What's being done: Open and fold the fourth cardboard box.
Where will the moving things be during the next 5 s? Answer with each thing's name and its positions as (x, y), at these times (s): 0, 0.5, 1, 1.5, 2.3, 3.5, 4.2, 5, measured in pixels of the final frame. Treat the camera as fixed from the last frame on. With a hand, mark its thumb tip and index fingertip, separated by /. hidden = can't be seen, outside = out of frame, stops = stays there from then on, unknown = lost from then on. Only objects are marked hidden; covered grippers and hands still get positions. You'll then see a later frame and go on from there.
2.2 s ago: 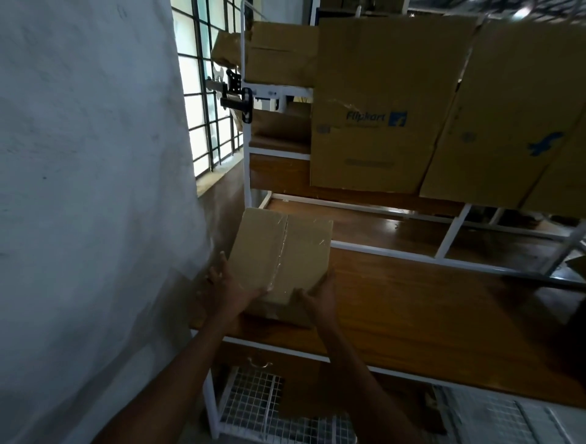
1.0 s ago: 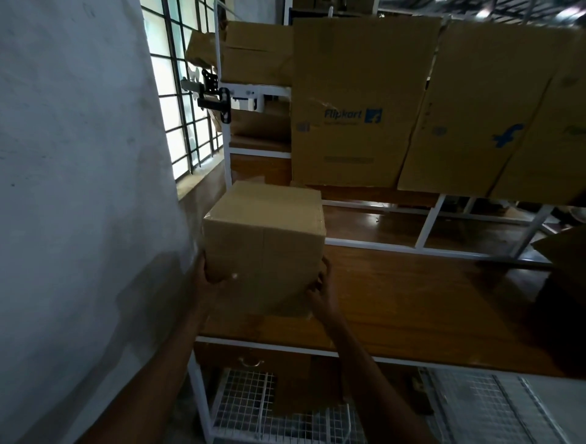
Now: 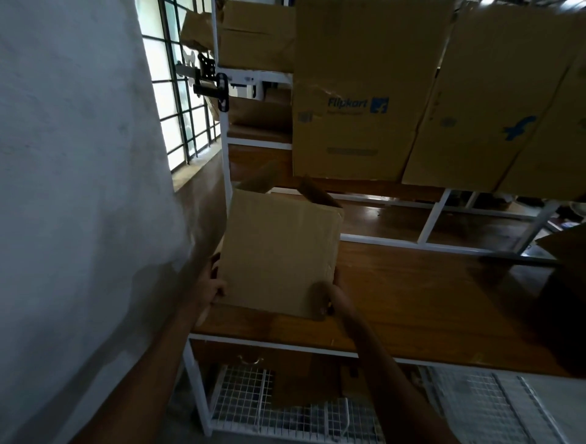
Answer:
small brown cardboard box: (277, 252) (277, 279) (272, 285) (273, 283) (279, 284) (304, 277) (291, 292) (292, 285)
left hand: (224, 289)/(226, 257) (243, 305)/(219, 284) (241, 278)/(224, 273) (207, 267)/(162, 247) (251, 259)/(238, 246) (299, 273)/(279, 225) (298, 283)/(275, 244) (290, 278)/(279, 241)
right hand: (320, 280)/(328, 266) (307, 312)/(323, 282) (295, 291)/(324, 275) (333, 279)/(323, 288) (329, 282)/(323, 295) (366, 279)/(358, 278) (353, 333)/(351, 329) (342, 294)/(339, 303)

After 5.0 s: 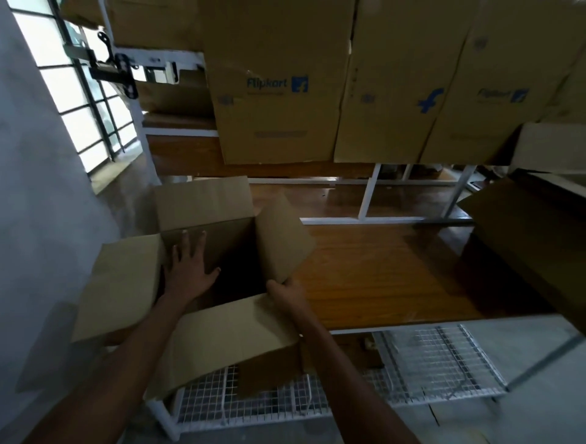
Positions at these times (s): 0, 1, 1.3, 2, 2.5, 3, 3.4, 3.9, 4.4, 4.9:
small brown cardboard box: (218, 279) (320, 276) (380, 260) (581, 230) outside outside outside outside outside outside
left hand: (220, 271)/(204, 235) (313, 258)/(298, 229) (373, 250)/(358, 224) (546, 237)/(526, 219) outside outside outside outside outside outside
right hand: (265, 281)/(267, 289) (386, 264)/(389, 288) (442, 260)/(441, 277) outside outside outside outside outside outside outside

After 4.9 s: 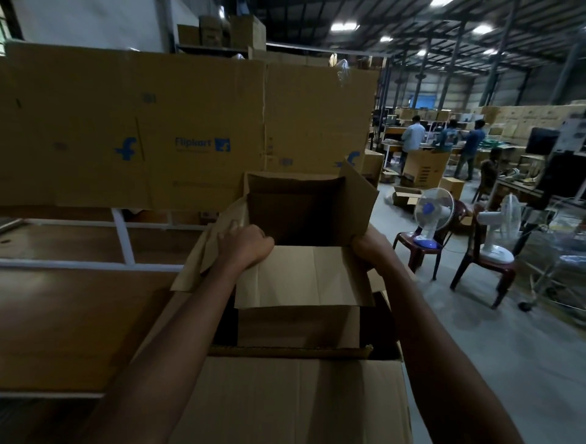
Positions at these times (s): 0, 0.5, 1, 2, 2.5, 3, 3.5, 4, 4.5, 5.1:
small brown cardboard box: (299, 252) (296, 257) (299, 260) (295, 267) (291, 265) (292, 272) (291, 275) (294, 271) (299, 272) (280, 275)
left hand: (268, 240)/(266, 242) (244, 242)/(255, 222) (255, 243)/(252, 216) (261, 225)/(270, 193) (256, 223)/(272, 195) (259, 243)/(272, 215) (268, 252)/(266, 225) (282, 266)/(268, 243) (276, 267)/(265, 248) (269, 297)/(265, 273)
right hand: (351, 233)/(351, 237) (347, 242)/(347, 243) (353, 235)/(360, 242) (304, 253)/(310, 263) (320, 247)/(320, 250) (316, 256)/(324, 249) (314, 257)/(324, 250) (305, 266)/(316, 246) (308, 265)/(316, 255) (298, 289)/(306, 277)

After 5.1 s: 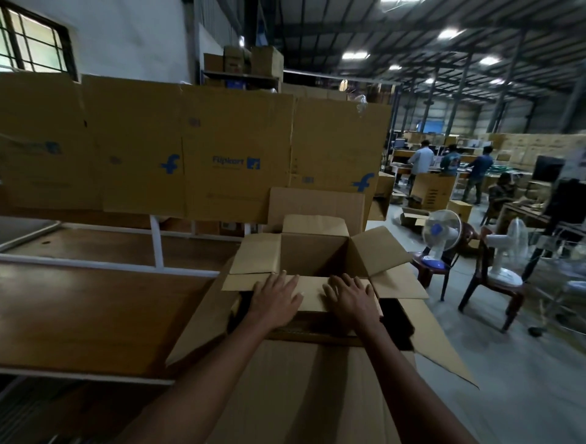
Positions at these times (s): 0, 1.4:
left hand: (302, 291)/(296, 272) (283, 316)/(282, 287)
right hand: (327, 285)/(331, 277) (323, 305)/(333, 294)

